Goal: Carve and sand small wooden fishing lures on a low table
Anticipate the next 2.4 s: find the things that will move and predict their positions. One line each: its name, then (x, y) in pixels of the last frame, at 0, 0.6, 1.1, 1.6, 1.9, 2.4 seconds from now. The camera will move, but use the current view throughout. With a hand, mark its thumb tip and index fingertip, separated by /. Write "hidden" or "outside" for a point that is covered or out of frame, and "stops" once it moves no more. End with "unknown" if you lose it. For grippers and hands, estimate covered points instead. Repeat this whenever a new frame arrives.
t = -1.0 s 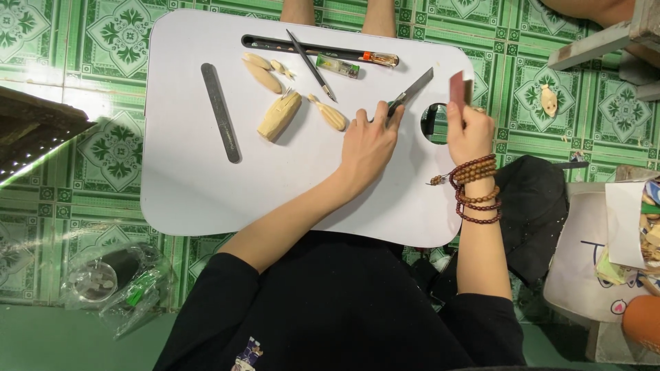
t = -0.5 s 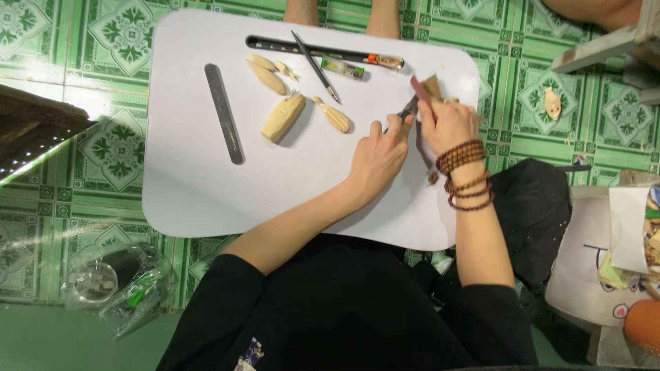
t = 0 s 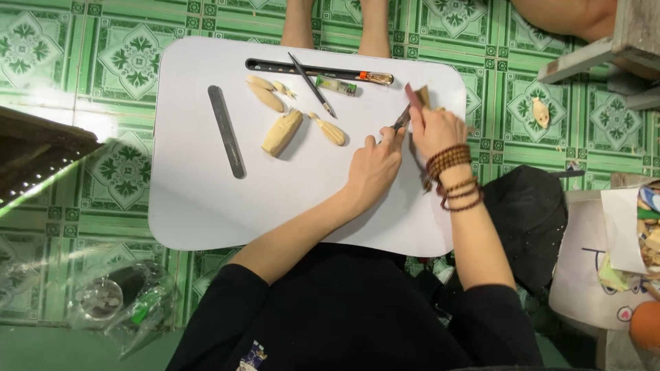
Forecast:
folded reddish-brown sandpaper: (416, 99) (420, 92) (415, 104) (421, 89) (420, 91) (420, 80)
right hand: (413, 107)/(420, 136) (410, 104)/(419, 117) (410, 115)/(419, 137) (413, 95)/(420, 118) (410, 102)/(423, 118) (411, 88)/(423, 106)

